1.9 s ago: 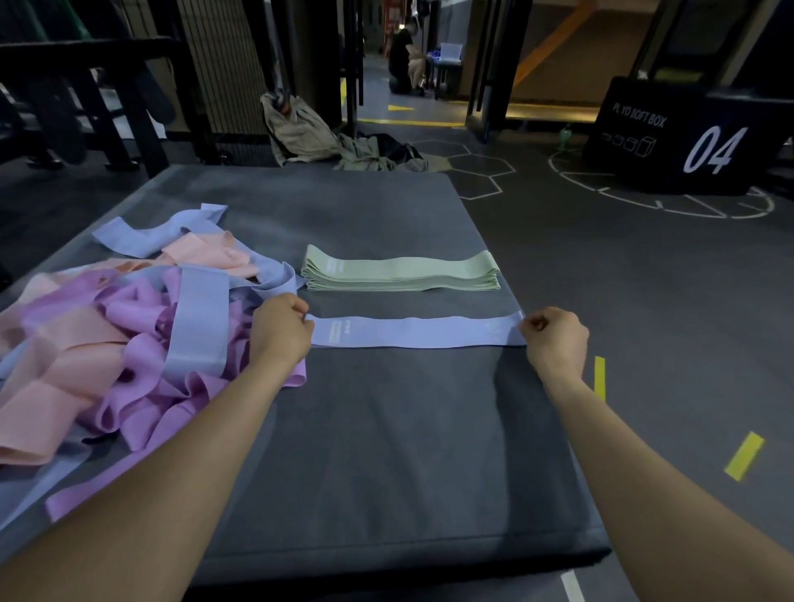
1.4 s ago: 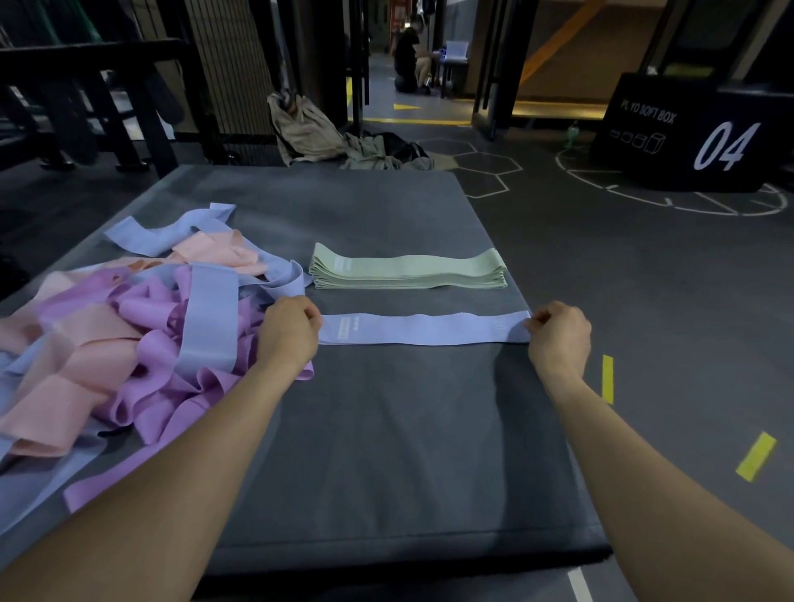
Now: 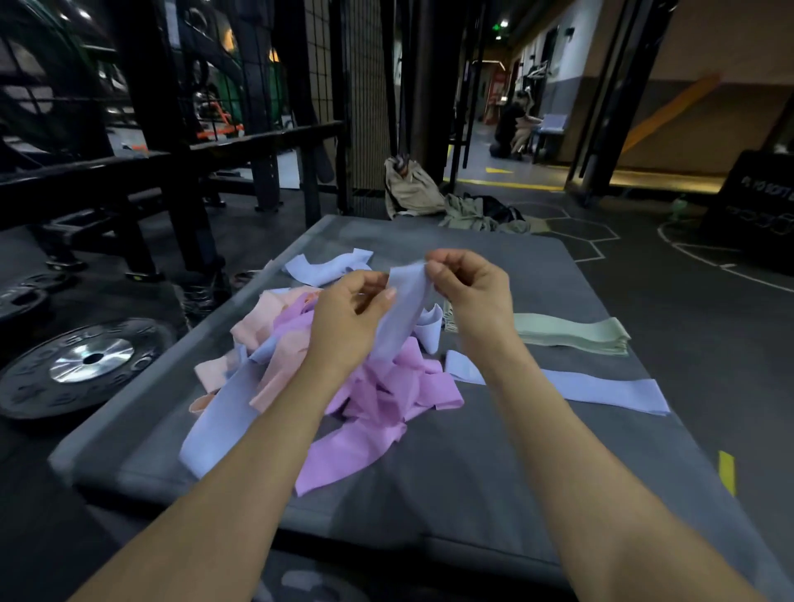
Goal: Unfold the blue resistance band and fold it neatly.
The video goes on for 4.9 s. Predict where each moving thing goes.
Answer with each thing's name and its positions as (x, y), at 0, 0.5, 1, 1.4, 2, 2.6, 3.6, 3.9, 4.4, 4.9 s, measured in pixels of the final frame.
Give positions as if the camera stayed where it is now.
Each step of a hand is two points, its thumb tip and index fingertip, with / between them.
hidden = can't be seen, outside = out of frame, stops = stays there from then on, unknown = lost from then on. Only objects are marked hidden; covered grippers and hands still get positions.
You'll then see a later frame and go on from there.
blue resistance band: (399, 310) (375, 276) (398, 240) (450, 294) (408, 358) (395, 375) (508, 393) (531, 422) (558, 398) (559, 375)
left hand: (390, 289)/(391, 272) (363, 207)/(376, 207) (443, 205)/(382, 160) (390, 260)/(401, 256) (354, 319)/(331, 322) (290, 376)/(324, 344) (407, 373)/(417, 359) (415, 404)/(412, 371) (438, 360)/(431, 353) (457, 335)/(445, 331)
right hand: (428, 267)/(427, 258) (404, 206)/(407, 206) (403, 103)/(413, 122) (483, 174)/(498, 199) (453, 334)/(482, 337) (524, 365)/(517, 364) (631, 404)/(632, 412) (660, 426)/(667, 417) (697, 426)/(698, 420) (670, 387)/(670, 386)

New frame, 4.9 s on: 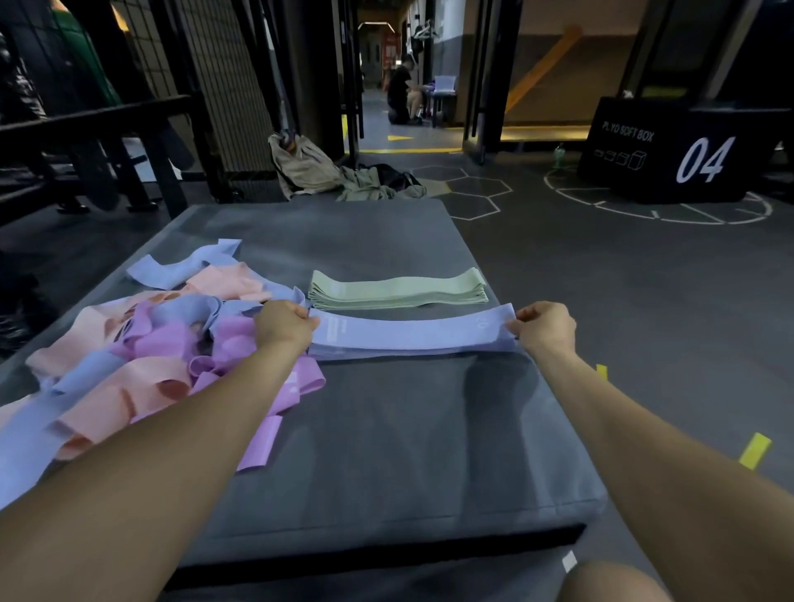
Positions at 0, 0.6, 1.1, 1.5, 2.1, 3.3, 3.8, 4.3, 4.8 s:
purple resistance band: (216, 401) (216, 401) (216, 401) (216, 401) (216, 401) (216, 401) (216, 401) outside outside
left hand: (314, 314)/(304, 312) (318, 328)/(307, 329) (340, 320)/(322, 304) (371, 356)/(369, 322) (362, 355)/(365, 329) (232, 566)/(243, 515) outside outside outside
right hand: (514, 324)/(514, 323) (510, 330)/(511, 330) (482, 322)/(488, 300) (427, 350)/(425, 317) (409, 353)/(411, 323) (282, 550)/(286, 496) outside outside outside

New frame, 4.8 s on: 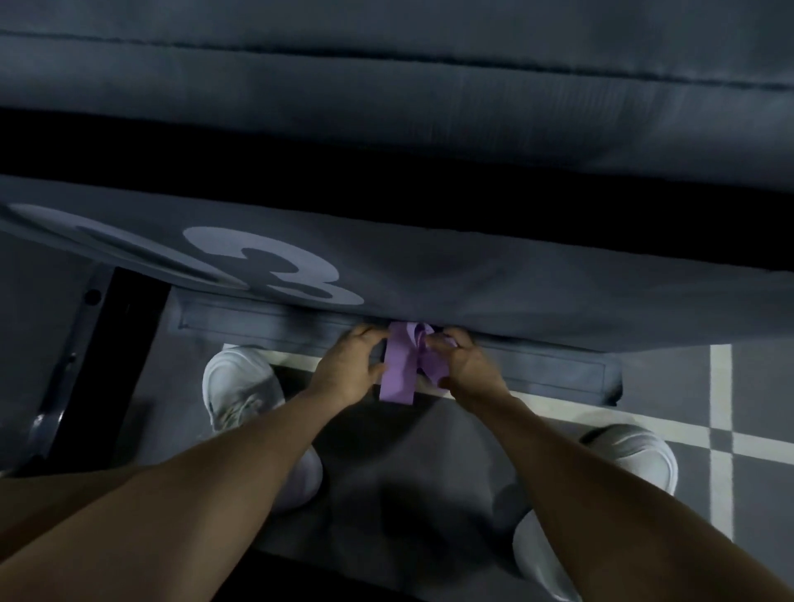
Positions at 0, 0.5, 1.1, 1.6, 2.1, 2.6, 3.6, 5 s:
purple resistance band: (412, 360) (407, 369) (439, 393) hidden hidden outside hidden hidden
left hand: (388, 363)/(393, 327) (384, 367)/(387, 331) (404, 338)/(410, 292) unknown
right hand: (426, 378)/(420, 348) (434, 370)/(434, 375) (449, 334)/(447, 330) unknown

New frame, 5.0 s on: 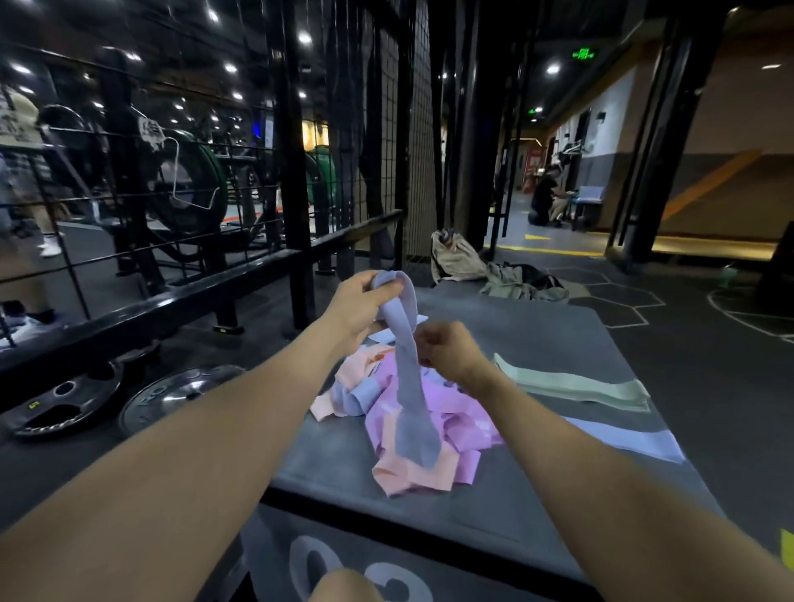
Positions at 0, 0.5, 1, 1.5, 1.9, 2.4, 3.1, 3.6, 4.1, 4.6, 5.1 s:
blue resistance band: (409, 366) (550, 400) (604, 416) (580, 409) (600, 439) (610, 493) (614, 496) (613, 426) (602, 413) (583, 405) (583, 405)
left hand: (397, 283)/(397, 279) (498, 334)/(494, 327) (499, 399)/(506, 405) (491, 382)/(496, 383) (508, 403)/(500, 415) (493, 454)/(492, 440) (474, 457)/(470, 450) (504, 393)/(498, 389) (495, 401)/(492, 399) (531, 420)/(528, 387) (528, 428)/(528, 398)
right hand: (422, 349)/(410, 353) (544, 346)/(545, 358) (647, 368)/(640, 370) (632, 404)/(650, 406) (675, 449)/(679, 439) (697, 511)/(700, 501) (713, 518)/(701, 509) (697, 455)/(692, 448) (687, 442)/(678, 436) (600, 436)/(604, 408) (586, 441)/(580, 414)

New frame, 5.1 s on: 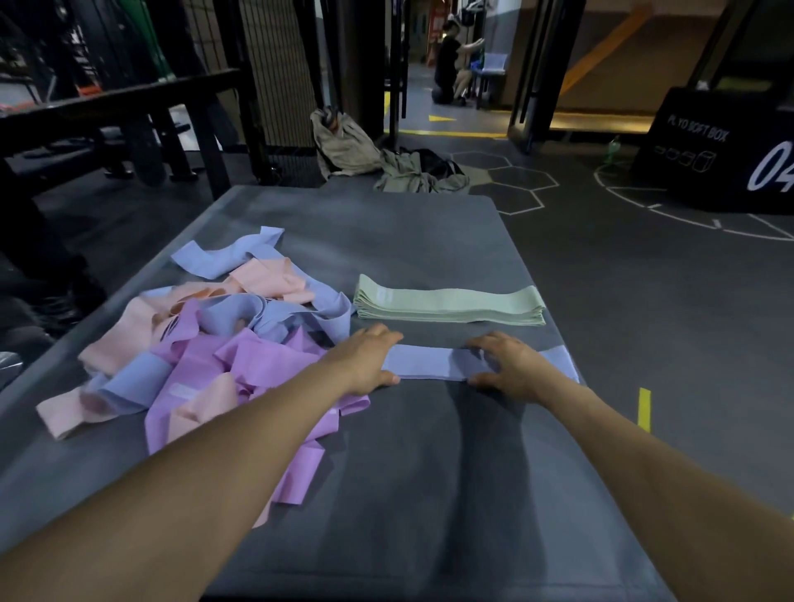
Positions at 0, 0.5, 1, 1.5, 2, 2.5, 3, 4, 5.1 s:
blue resistance band: (310, 321) (310, 321) (280, 308) (211, 224) (188, 230) (415, 306) (479, 348) (459, 361) (454, 364)
left hand: (400, 372)/(402, 331) (284, 304)/(290, 289) (260, 300)/(262, 291) (189, 170)/(190, 152) (227, 113)/(218, 125) (415, 331)/(391, 327) (387, 346)/(369, 348) (365, 340)/(359, 332) (417, 378)/(421, 336)
right hand: (469, 378)/(465, 341) (349, 294)/(362, 304) (306, 277)/(307, 291) (241, 147)/(223, 146) (293, 85)/(274, 71) (487, 203)/(490, 211) (613, 333)/(608, 330) (576, 352)/(573, 348) (489, 381)/(488, 340)

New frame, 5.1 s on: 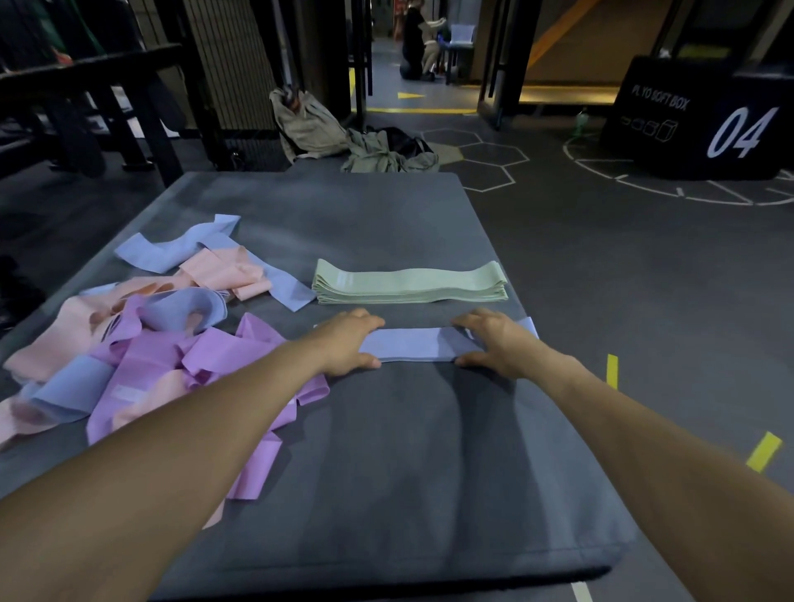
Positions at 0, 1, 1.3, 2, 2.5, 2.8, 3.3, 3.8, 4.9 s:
blue resistance band: (275, 281) (275, 281) (266, 276) (239, 239) (232, 204) (293, 236) (381, 271) (426, 325) (424, 343)
left hand: (381, 361)/(384, 319) (228, 286)/(226, 265) (236, 291)/(237, 274) (227, 234)/(226, 224) (239, 163)/(220, 185) (305, 266)/(276, 264) (311, 281)/(289, 284) (324, 305)/(315, 299) (348, 311)/(337, 295)
right hand: (453, 359)/(452, 318) (282, 286)/(274, 269) (296, 289)/(290, 285) (244, 199)/(249, 204) (287, 107)/(289, 129) (398, 128)/(390, 150) (531, 225)/(519, 214) (551, 303)/(544, 299) (524, 318)/(531, 301)

